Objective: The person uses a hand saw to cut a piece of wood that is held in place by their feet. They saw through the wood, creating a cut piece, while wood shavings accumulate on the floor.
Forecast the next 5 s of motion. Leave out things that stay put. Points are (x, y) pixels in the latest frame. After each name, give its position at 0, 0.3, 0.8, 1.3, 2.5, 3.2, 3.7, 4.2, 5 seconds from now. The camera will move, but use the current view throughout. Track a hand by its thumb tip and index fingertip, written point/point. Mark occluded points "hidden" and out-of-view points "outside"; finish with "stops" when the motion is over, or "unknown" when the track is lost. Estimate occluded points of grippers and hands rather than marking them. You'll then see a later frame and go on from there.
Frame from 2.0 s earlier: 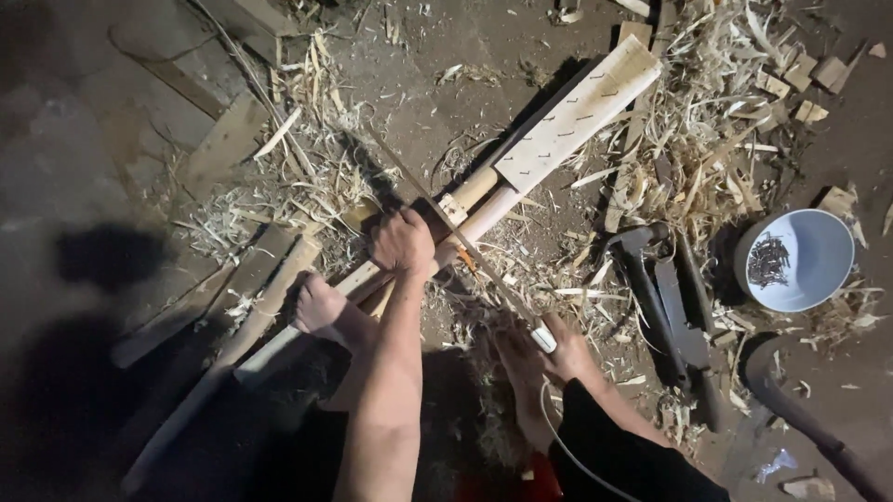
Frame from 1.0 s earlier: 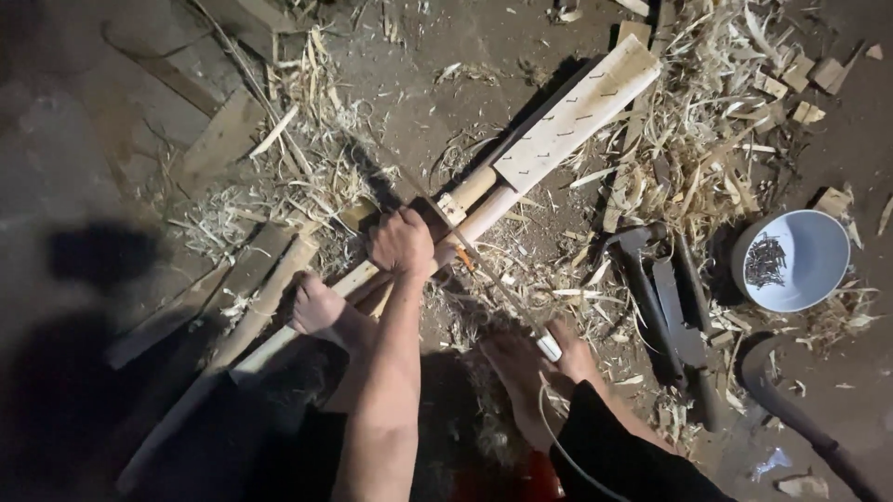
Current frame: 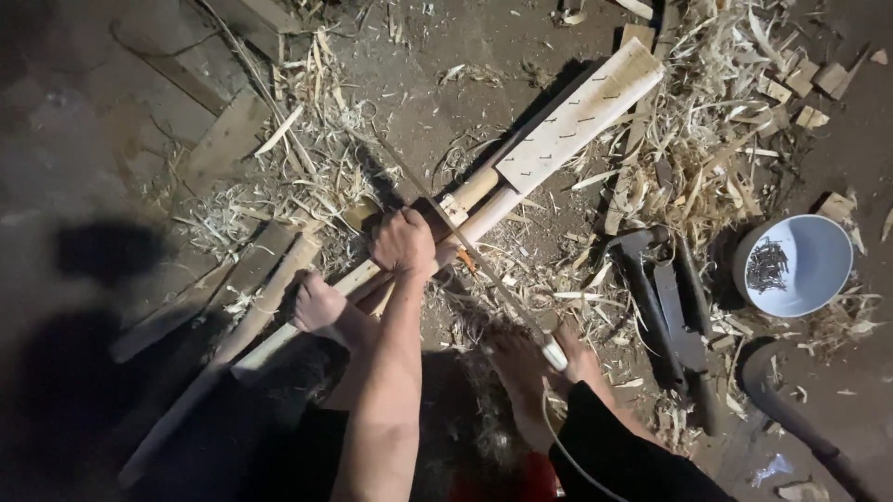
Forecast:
hand saw: (477, 259) (438, 210) (434, 201) (439, 213) (462, 247) (462, 245) (464, 245) (467, 249) (432, 210)
right hand: (545, 369)/(553, 338) (508, 316)/(510, 292) (503, 312)/(505, 284) (510, 321)/(515, 294) (535, 353)/(538, 320) (529, 349)/(535, 316) (528, 347)/(533, 318) (533, 349)/(537, 321) (505, 313)/(508, 282)

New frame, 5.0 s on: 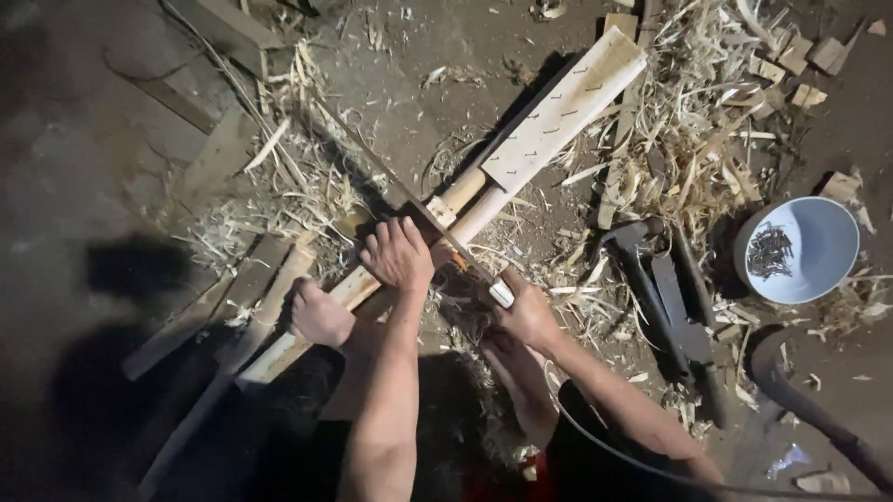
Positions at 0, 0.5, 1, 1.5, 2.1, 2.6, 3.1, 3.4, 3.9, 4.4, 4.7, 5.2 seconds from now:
hand saw: (421, 209) (440, 225) (447, 235) (436, 222) (432, 211) (437, 215) (439, 213) (478, 258) (476, 260) (478, 262) (436, 214) (437, 212)
left hand: (407, 217)/(401, 226) (393, 209)/(400, 224) stops
right hand: (500, 310)/(501, 279) (511, 332)/(514, 304) (516, 340)/(521, 310) (512, 326)/(515, 293) (504, 309)/(506, 286) (504, 318)/(507, 291) (509, 316)/(512, 286) (549, 365)/(552, 331) (544, 355)/(544, 322) (549, 361)/(548, 336) (505, 308)/(507, 290) (497, 314)/(498, 290)

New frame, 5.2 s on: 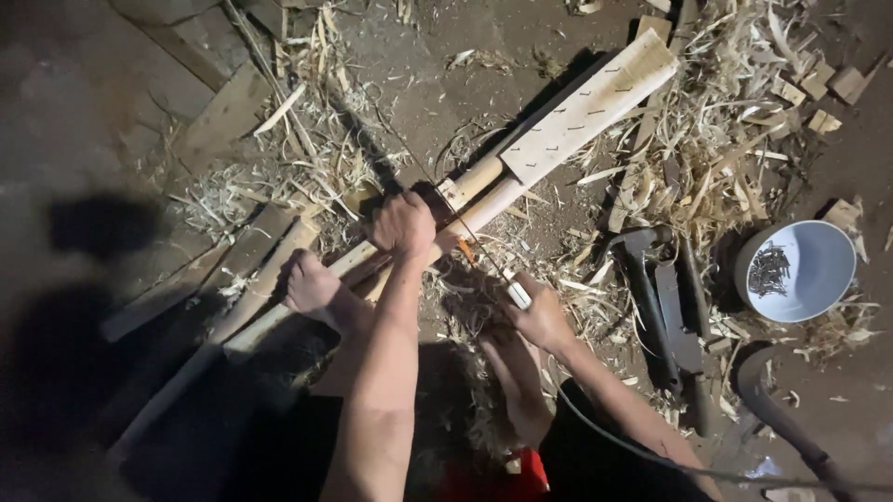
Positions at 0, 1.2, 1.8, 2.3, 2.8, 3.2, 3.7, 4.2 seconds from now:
hand saw: (446, 205) (482, 252) (482, 248) (486, 254) (486, 249) stops
right hand: (500, 311)/(503, 287) (546, 352)/(552, 324) (539, 350)/(542, 320) (546, 353)/(548, 325) (539, 344)/(544, 322) (536, 345)/(543, 314) (529, 341)/(534, 315) (544, 353)/(552, 319)

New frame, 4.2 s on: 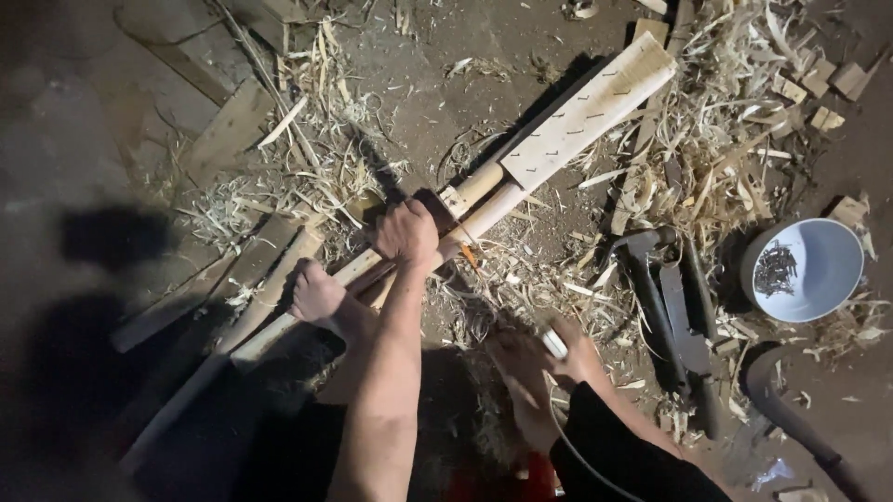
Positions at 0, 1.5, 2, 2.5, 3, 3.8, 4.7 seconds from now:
hand saw: (480, 251) (443, 209) (476, 252) (484, 255) (487, 252) (460, 214) (475, 240)
right hand: (543, 357)/(551, 323) (503, 318)/(507, 293) (536, 356)/(539, 323) (536, 361)/(542, 330) (536, 354)/(542, 330) (508, 320)/(510, 291) (518, 338)/(526, 314)

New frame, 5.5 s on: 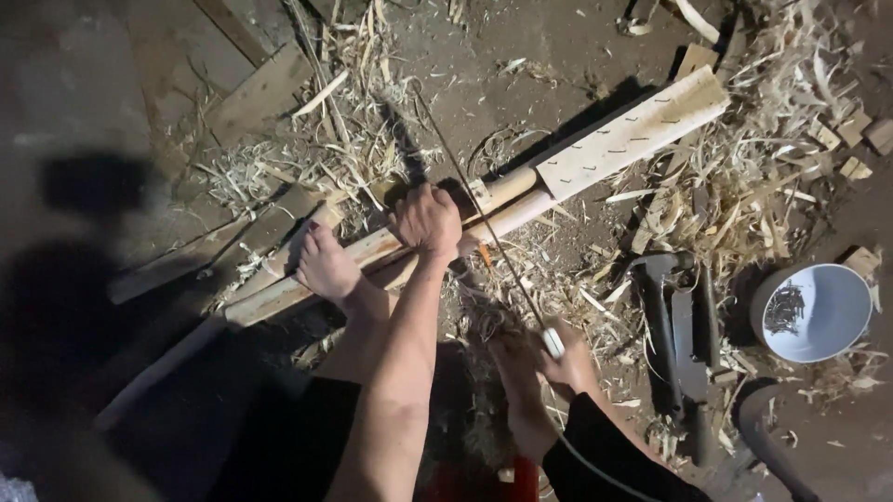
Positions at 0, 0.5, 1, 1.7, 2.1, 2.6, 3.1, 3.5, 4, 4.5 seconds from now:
right hand: (537, 353)/(543, 322) (532, 358)/(546, 326) (525, 340)/(531, 312) (527, 354)/(534, 325) (540, 361)/(548, 329) (538, 367)/(549, 330) (536, 370)/(546, 341) (531, 345)/(534, 320) (531, 348)/(540, 319) (528, 347)/(535, 314)

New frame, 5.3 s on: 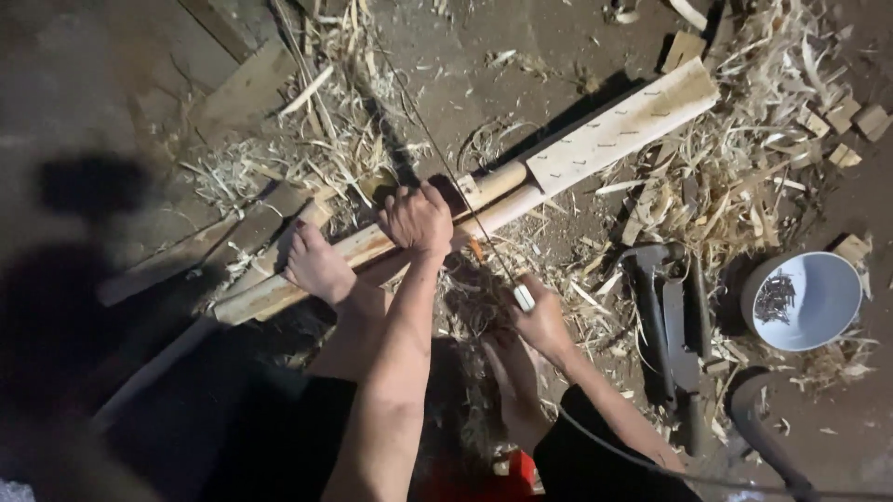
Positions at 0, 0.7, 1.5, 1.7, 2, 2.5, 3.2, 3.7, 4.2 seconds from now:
hand saw: (467, 205) (490, 238) (473, 209) (485, 223) (476, 210) (472, 208) (479, 222) (481, 222) (478, 215)
right hand: (503, 313)/(507, 287) (532, 344)/(538, 312) (505, 311)/(513, 288) (524, 332)/(527, 308) (509, 320)/(512, 301) (505, 314)/(514, 287) (518, 330)/(523, 301) (513, 330)/(518, 306) (509, 325)/(515, 299)

